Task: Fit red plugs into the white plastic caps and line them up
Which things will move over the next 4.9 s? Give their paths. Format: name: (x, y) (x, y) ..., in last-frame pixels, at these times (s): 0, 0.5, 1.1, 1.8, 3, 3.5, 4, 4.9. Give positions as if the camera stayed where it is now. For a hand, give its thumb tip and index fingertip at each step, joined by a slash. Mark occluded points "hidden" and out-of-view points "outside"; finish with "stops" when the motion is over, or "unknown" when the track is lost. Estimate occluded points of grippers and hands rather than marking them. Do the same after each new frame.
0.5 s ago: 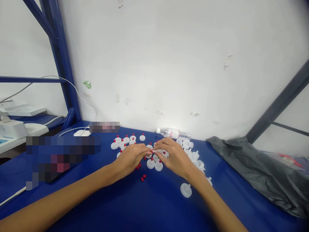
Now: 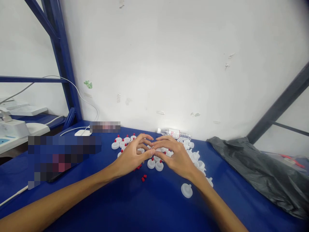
white plastic cap: (157, 150) (156, 153) (168, 166) stops
white plastic cap: hidden hidden hidden (179, 167) (159, 150) (157, 152) (171, 144) (177, 169)
small red plug: hidden hidden hidden (152, 158) (154, 150) (164, 144) (173, 138) (180, 165)
left hand: (156, 150)/(154, 141) (158, 156)/(159, 158) (149, 178)/(143, 177) (149, 161)/(151, 161) (156, 152)/(154, 150) (157, 160)/(163, 155) (154, 162)/(147, 166) (150, 159)/(155, 159)
right hand: (154, 153)/(151, 150) (152, 156)/(149, 155) (170, 165)/(170, 163) (182, 170)/(178, 168) (155, 153)/(152, 150) (154, 156)/(147, 155) (169, 141)/(172, 144) (180, 144)/(183, 148)

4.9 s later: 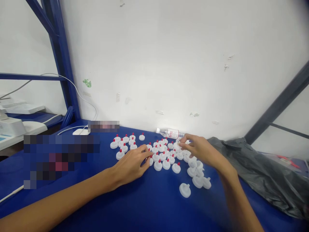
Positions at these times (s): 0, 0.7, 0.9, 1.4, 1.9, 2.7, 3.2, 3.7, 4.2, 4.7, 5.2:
white plastic cap: (178, 145) (160, 149) (159, 151) (154, 153) (168, 143) (179, 163) stops
white plastic cap: hidden hidden hidden hidden hidden (180, 154) (180, 154) (172, 142) (156, 153) (158, 150) (156, 151)
small red plug: (151, 156) (154, 153) (155, 152) (162, 145) (168, 138) (181, 158) stops
left hand: (149, 158)/(154, 159) (151, 154)/(157, 154) (155, 155)/(157, 155) (158, 157)/(157, 154) (146, 152)/(148, 153) (144, 157)/(145, 159) (144, 158)/(144, 161) (149, 152)/(149, 153) (152, 155)/(152, 155) (152, 154)/(154, 153) (155, 153)/(153, 148)
right hand: (179, 144)/(182, 148) (157, 153)/(155, 152) (156, 153)/(154, 152) (152, 156)/(147, 155) (166, 142)/(168, 142) (182, 155)/(181, 153) (182, 154)/(181, 154) (169, 143)/(169, 142) (154, 156)/(151, 154) (155, 152)/(154, 151) (154, 153)/(152, 151)

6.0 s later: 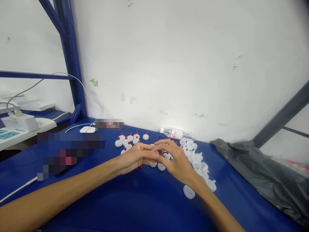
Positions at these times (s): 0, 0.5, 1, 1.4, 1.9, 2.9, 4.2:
white plastic cap: (158, 153) (183, 142) hidden hidden hidden hidden hidden
white plastic cap: hidden hidden hidden (187, 153) (180, 141) (159, 152) (159, 153)
small red plug: (174, 141) (182, 137) hidden hidden hidden hidden hidden
left hand: (160, 156)/(161, 157) (148, 153)/(148, 154) (147, 161)/(148, 162) (149, 160)/(148, 161) (149, 157)/(149, 158) (154, 154)/(151, 155) (161, 154)/(160, 159)
right hand: (156, 155)/(150, 151) (181, 138)/(183, 139) (183, 147)/(184, 150) (189, 154)/(189, 153) (178, 141)/(178, 139) (159, 154)/(155, 154) (156, 155)/(151, 153)

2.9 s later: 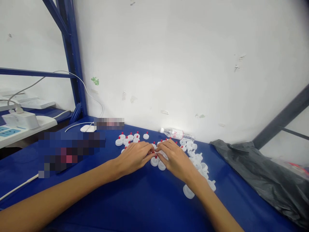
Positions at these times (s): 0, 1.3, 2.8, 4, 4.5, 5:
white plastic cap: hidden hidden (184, 144) (159, 149) (156, 152) (174, 137)
small red plug: hidden hidden (153, 150) (157, 146) (165, 140) (173, 133)
left hand: (155, 154)/(152, 155) (162, 153)/(160, 159) (152, 153)/(154, 154) (156, 147)/(158, 148) (157, 150)/(161, 154) (155, 151)/(155, 150)
right hand: (160, 154)/(156, 154) (157, 155)/(152, 153) (182, 143)/(182, 146) (161, 152)/(160, 154) (158, 156)/(160, 158) (175, 136)/(175, 136)

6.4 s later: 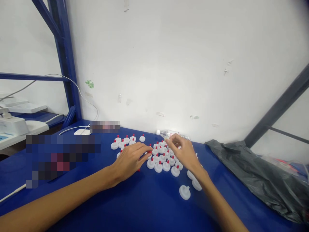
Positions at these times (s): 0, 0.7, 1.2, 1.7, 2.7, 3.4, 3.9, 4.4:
white plastic cap: (168, 142) (156, 151) (154, 151) (154, 152) (153, 159) (178, 138) (194, 150) hidden
small red plug: (151, 151) (151, 152) (148, 149) (151, 152) hidden (179, 135) hidden hidden
left hand: (151, 154)/(153, 153) (151, 153)/(152, 154) (154, 151)/(150, 148) (150, 154)/(150, 154) (158, 162)/(162, 156) (148, 153)/(150, 153) (143, 170)/(143, 167) (143, 169)/(142, 166)
right hand: (168, 139)/(170, 146) (157, 144)/(161, 152) (155, 146)/(152, 147) (148, 154)/(148, 152) (146, 162)/(141, 156) (175, 136)/(173, 132) (193, 146)/(196, 148) (191, 146)/(191, 146)

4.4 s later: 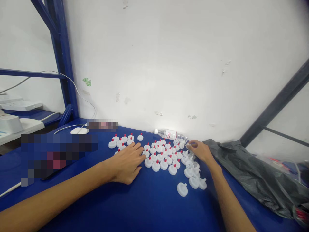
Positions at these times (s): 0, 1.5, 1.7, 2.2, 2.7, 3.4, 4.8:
white plastic cap: hidden (176, 139) (164, 143) (154, 147) (157, 143) (144, 154) (136, 159)
small red plug: hidden hidden hidden (147, 149) (148, 145) hidden (137, 155)
left hand: (141, 168)/(140, 165) (144, 161)/(143, 161) (144, 159)/(144, 159) (147, 147)/(150, 148) (148, 145)/(150, 146) (149, 147)/(155, 142) (152, 186)/(142, 188)
right hand: (188, 146)/(188, 145) (174, 138)/(175, 136) (164, 145)/(163, 141) (156, 145)/(153, 142) (158, 142)/(155, 140) (145, 158)/(143, 149) (185, 164)/(186, 166)

